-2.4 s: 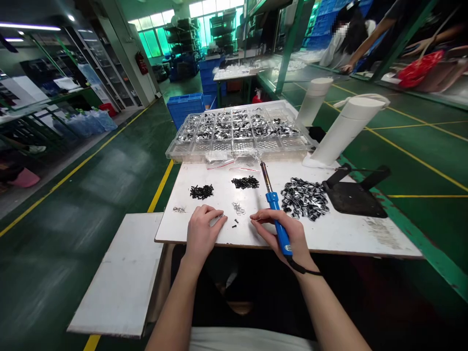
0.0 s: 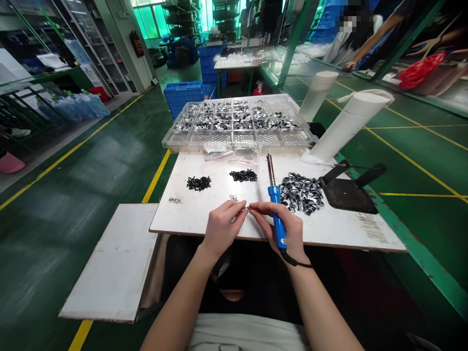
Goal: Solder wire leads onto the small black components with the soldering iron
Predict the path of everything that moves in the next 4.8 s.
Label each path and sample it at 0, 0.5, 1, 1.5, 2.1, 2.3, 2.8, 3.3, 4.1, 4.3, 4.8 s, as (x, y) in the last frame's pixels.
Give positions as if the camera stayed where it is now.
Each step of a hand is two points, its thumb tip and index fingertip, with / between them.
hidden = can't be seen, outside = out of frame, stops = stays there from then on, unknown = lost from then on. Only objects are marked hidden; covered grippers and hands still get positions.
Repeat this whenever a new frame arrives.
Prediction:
left hand: (246, 210)/(252, 203) (246, 211)/(253, 203) (247, 211)/(253, 205) (249, 212)/(253, 205) (248, 212)/(254, 206) (249, 213)/(254, 206) (248, 213)/(255, 207) (244, 213)/(252, 208) (246, 214)/(250, 208) (246, 214)/(248, 208) (248, 216)/(256, 213)

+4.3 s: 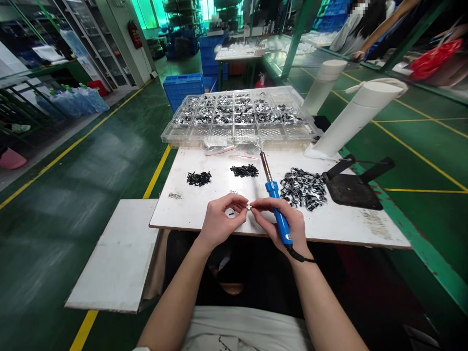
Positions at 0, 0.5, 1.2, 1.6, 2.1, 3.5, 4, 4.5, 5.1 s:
small black and silver component: (249, 207) (251, 210) (251, 210) (248, 208) (210, 180) (244, 202) (248, 204) stops
left hand: (246, 210)/(249, 204) (249, 212)/(257, 209) (249, 212)/(256, 208) (248, 210)/(250, 200) (210, 184)/(212, 181) (250, 206)/(250, 197) (253, 209)/(254, 198) stops
right hand: (255, 211)/(257, 204) (255, 214)/(264, 211) (256, 213)/(265, 210) (255, 215)/(261, 209) unknown

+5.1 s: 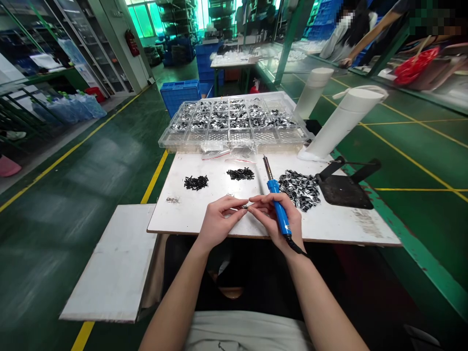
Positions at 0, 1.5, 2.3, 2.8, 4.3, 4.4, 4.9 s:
blue soldering iron: (276, 195) (273, 197) (276, 198) (274, 199) (331, 181) (328, 190) (325, 195)
small black and silver component: (245, 207) (245, 207) (247, 207) (246, 208) (239, 200) stops
left hand: (249, 210)/(252, 201) (249, 209)/(238, 207) (246, 208)/(247, 206) (249, 212)/(246, 208) (242, 207)/(241, 196) stops
right hand: (251, 209)/(264, 203) (251, 211)/(257, 207) (253, 210)/(259, 205) (252, 210)/(256, 206) (353, 166)/(317, 177) (346, 173)/(312, 183) (342, 179)/(310, 190)

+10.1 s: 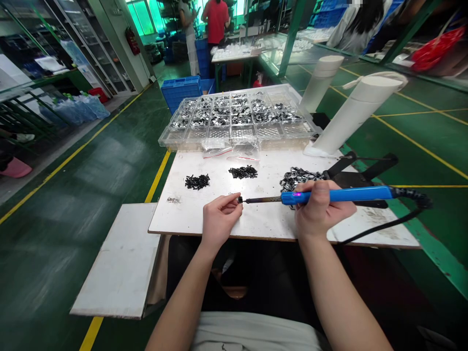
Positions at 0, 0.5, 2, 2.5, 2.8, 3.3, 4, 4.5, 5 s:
blue soldering iron: (316, 197) (316, 197) (242, 198) (242, 196) (243, 196) (264, 182) (269, 182) (261, 184) (262, 183)
small black and silver component: (241, 200) (240, 200) (210, 196) (215, 200) (216, 200) (231, 199) (234, 200) stops
tiny black plastic piece: hidden hidden (229, 211) (230, 213) (234, 207) (242, 196) (242, 198) (237, 200) hidden
left hand: (243, 205)/(243, 193) (243, 206)/(243, 194) (210, 199)/(211, 195) (217, 204)/(214, 203) (218, 202)/(214, 202) (238, 202)/(237, 194) (239, 203)/(234, 194) (240, 204)/(237, 200) (236, 202)/(240, 197)
right hand: (317, 179)/(298, 191) (318, 180)/(298, 191) (239, 214)/(243, 224) (237, 213)/(244, 222) (239, 216)/(244, 219) (246, 203)/(250, 205) (247, 201)/(256, 203) (242, 202)/(256, 204) (242, 201)/(254, 201)

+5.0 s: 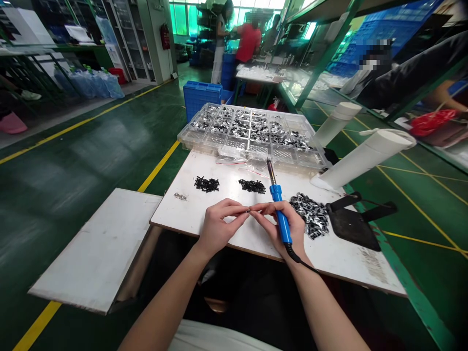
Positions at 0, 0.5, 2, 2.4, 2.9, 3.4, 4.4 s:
left hand: (249, 213)/(253, 209) (248, 213)/(252, 210) (247, 214)/(252, 210) (246, 214)/(251, 212) (246, 215)/(251, 214) (249, 216)/(249, 207) (248, 217)/(243, 210)

